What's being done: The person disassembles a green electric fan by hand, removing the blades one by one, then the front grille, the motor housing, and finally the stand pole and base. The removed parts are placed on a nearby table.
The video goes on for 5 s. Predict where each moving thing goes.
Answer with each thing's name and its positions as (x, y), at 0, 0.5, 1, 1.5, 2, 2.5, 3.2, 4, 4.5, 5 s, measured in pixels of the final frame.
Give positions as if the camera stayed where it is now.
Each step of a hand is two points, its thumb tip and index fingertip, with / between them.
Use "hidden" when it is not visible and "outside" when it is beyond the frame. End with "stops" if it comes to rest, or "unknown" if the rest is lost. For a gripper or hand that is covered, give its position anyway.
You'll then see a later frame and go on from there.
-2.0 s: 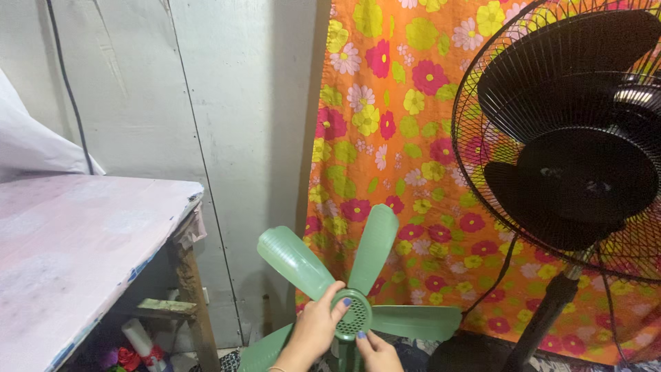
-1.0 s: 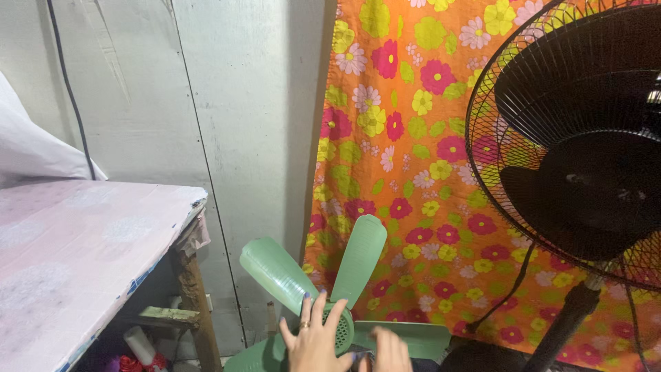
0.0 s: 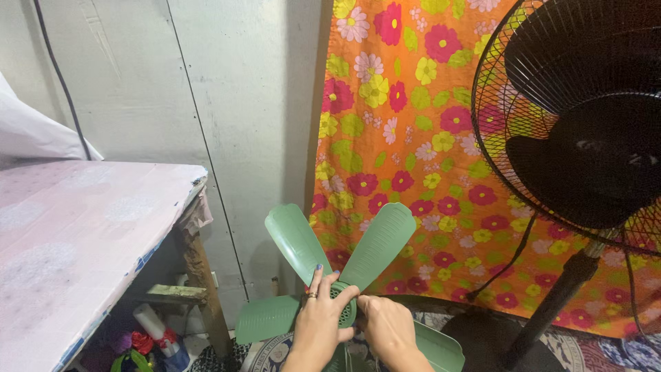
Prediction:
green electric fan: (337, 305) (321, 294) (334, 298) (334, 302) (306, 307) (306, 307) (306, 307) (306, 307) (323, 285) (335, 291)
green fan blade: (432, 345) (473, 342) (398, 333) (390, 325) (320, 273) (121, 256) (62, 285) (55, 287) stops
green fan blade: (379, 245) (379, 245) (379, 245) (379, 245) (379, 245) (379, 245) (379, 245) (379, 245) (379, 245) (369, 263)
left hand: (351, 335)/(357, 290) (330, 325)/(348, 286) (348, 326)/(351, 285) (340, 337)/(350, 284) (295, 289)/(276, 245) (43, 306)/outside (35, 330)/outside (212, 281)/(200, 251) (336, 295)/(326, 259) (361, 309)/(335, 263)
right hand: (360, 321)/(364, 312) (400, 334)/(399, 331) (397, 329)/(400, 313) (398, 302)/(402, 292) (342, 238)/(345, 223) (172, 219)/(186, 197) (95, 279)/(127, 254) (243, 261)/(250, 245) (354, 269)/(351, 256) (375, 278)/(372, 258)

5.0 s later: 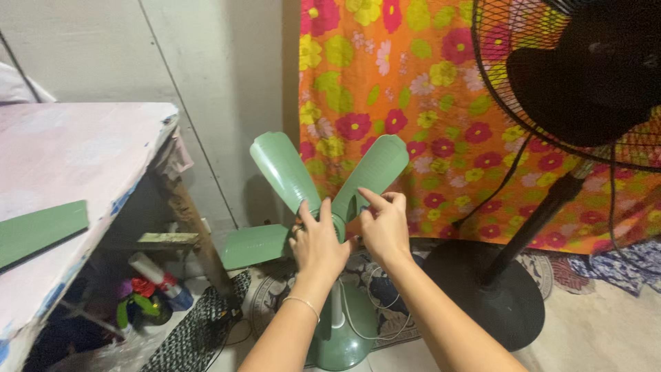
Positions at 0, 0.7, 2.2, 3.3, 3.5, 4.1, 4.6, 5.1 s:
green fan blade: (372, 174) (383, 184) (396, 194) (401, 206) (402, 214) (409, 225) (412, 207) (429, 234)
left hand: (354, 242)/(325, 199) (340, 250)/(331, 208) (324, 243)/(330, 213) (322, 262)/(325, 216) (322, 263)/(326, 219) (321, 259)/(328, 220) (321, 260)/(338, 218) (328, 263)/(328, 211)
right hand: (367, 211)/(363, 191) (350, 212)/(353, 209) (346, 219)/(342, 211) (346, 224)/(343, 227) (351, 228)/(345, 230) (353, 236)/(345, 231) (359, 235)/(353, 232) (373, 228)/(364, 213)

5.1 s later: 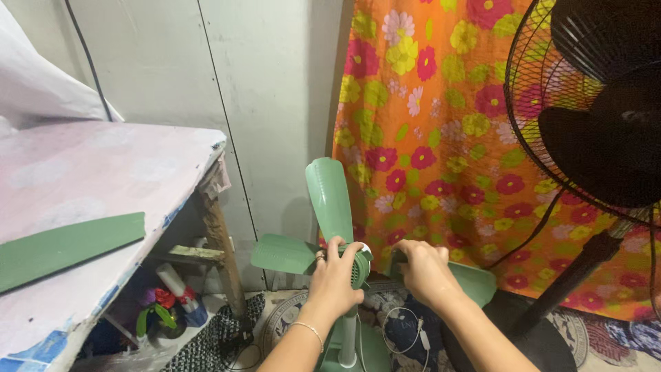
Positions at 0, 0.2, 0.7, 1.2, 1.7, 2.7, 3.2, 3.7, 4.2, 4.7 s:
green fan blade: (460, 280) (427, 291) (380, 278) (279, 240) (125, 158) (95, 238) (49, 260) stops
left hand: (356, 297)/(360, 246) (363, 291)/(362, 243) (350, 260)/(352, 249) (237, 216)/(236, 204) (132, 239)/(37, 145) (33, 297)/(69, 224) (142, 242)/(156, 193) (316, 267)/(317, 240) (353, 283)/(316, 246) (366, 270)/(324, 250)
right hand: (403, 267)/(394, 252) (403, 266)/(396, 250) (371, 257)/(366, 234) (295, 233)/(298, 220) (112, 188)/(125, 175) (143, 243)/(141, 232) (185, 245)/(182, 235) (335, 249)/(326, 239) (377, 266)/(368, 251) (375, 265)/(367, 248)

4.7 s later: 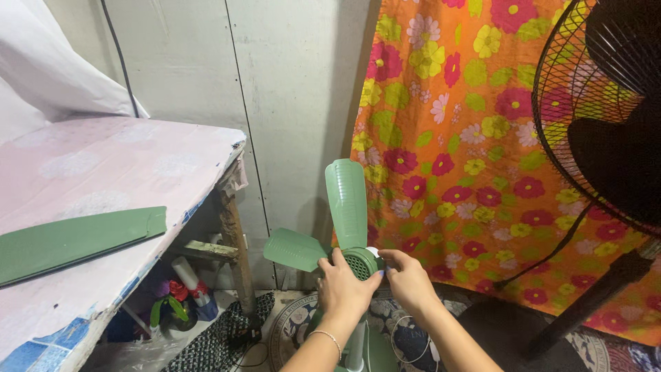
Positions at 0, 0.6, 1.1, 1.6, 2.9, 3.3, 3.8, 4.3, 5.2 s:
green electric fan: (360, 266) (363, 269) (375, 260) (365, 275) (362, 265) (363, 262) (377, 251) (357, 255) (346, 276)
green fan blade: (295, 250) (295, 250) (309, 306) (278, 310) (342, 327) (347, 327) (333, 350) (335, 320) (275, 240)
left hand: (380, 275)/(338, 251) (385, 274)/(341, 265) (399, 263)/(360, 269) (350, 287)/(339, 271) (354, 295)/(344, 286) (351, 293)/(345, 281) (329, 342)/(337, 328) (328, 305)/(329, 285) (267, 196)/(258, 184)
right hand: (390, 270)/(381, 252) (373, 255)/(371, 260) (383, 241)/(385, 241) (370, 252)/(380, 250) (354, 285)/(358, 245) (356, 284)/(359, 245) (366, 266)/(369, 230) (352, 275)/(355, 235) (297, 186)/(294, 191)

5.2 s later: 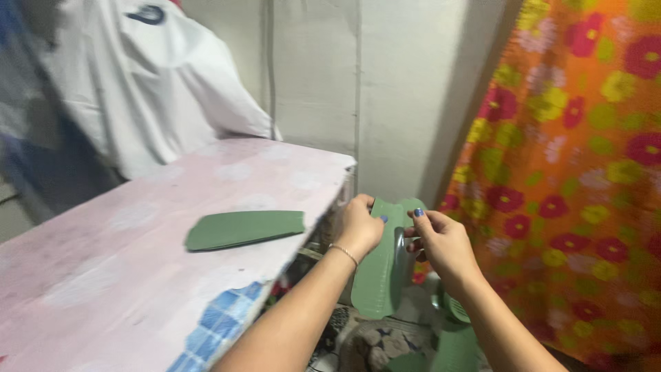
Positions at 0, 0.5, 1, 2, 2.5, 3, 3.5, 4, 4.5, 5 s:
green electric fan: (452, 302) (452, 302) (452, 302) (452, 302) (469, 298) (475, 295) (468, 296) stops
green fan blade: (379, 258) (303, 208) (261, 203) (257, 209) stops
left hand: (385, 217)/(376, 207) (301, 192)/(294, 173) (277, 217)/(272, 202) (428, 255)/(423, 248) (449, 290)/(446, 279) (459, 273)/(448, 272) (458, 275)/(447, 277) (454, 274)/(440, 284) (458, 276)/(443, 284) (458, 278)/(447, 281)
right hand: (418, 213)/(410, 217) (314, 201)/(324, 189) (296, 208)/(302, 199) (440, 237)/(435, 228) (499, 286)/(493, 276) (462, 309)/(485, 273) (453, 312)/(476, 273) (456, 310)/(471, 276) (448, 315)/(473, 276) (454, 319)/(473, 277)

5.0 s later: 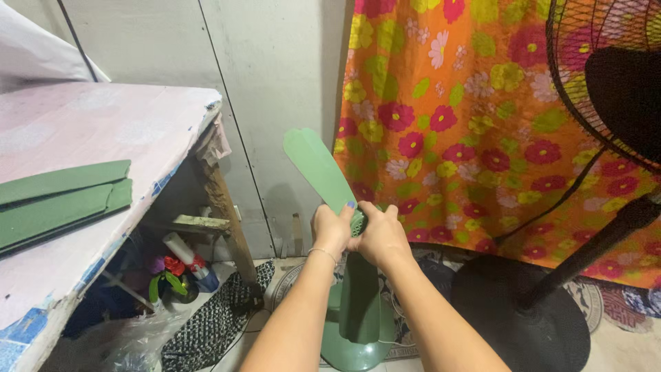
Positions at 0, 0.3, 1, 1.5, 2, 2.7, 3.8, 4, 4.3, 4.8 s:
green electric fan: (356, 222) (357, 221) (351, 223) (349, 226) (348, 225) (353, 220) (352, 234) (351, 236) (352, 233) (353, 229)
left hand: (351, 206)/(343, 211) (352, 203)/(340, 210) (344, 204)/(331, 214) (344, 208)/(328, 222) (346, 205)/(333, 215) (334, 192)/(332, 210) (348, 255)/(319, 232) (373, 259)/(314, 227) (376, 253)/(344, 217) (366, 253)/(333, 201)
right hand: (347, 250)/(364, 201) (351, 242)/(363, 200) (340, 242)/(357, 199) (336, 250)/(356, 203) (337, 251)/(356, 202) (357, 225)/(360, 202) (345, 229)/(361, 201) (345, 230)/(358, 209) (348, 231)/(366, 215) (342, 225)/(374, 215)

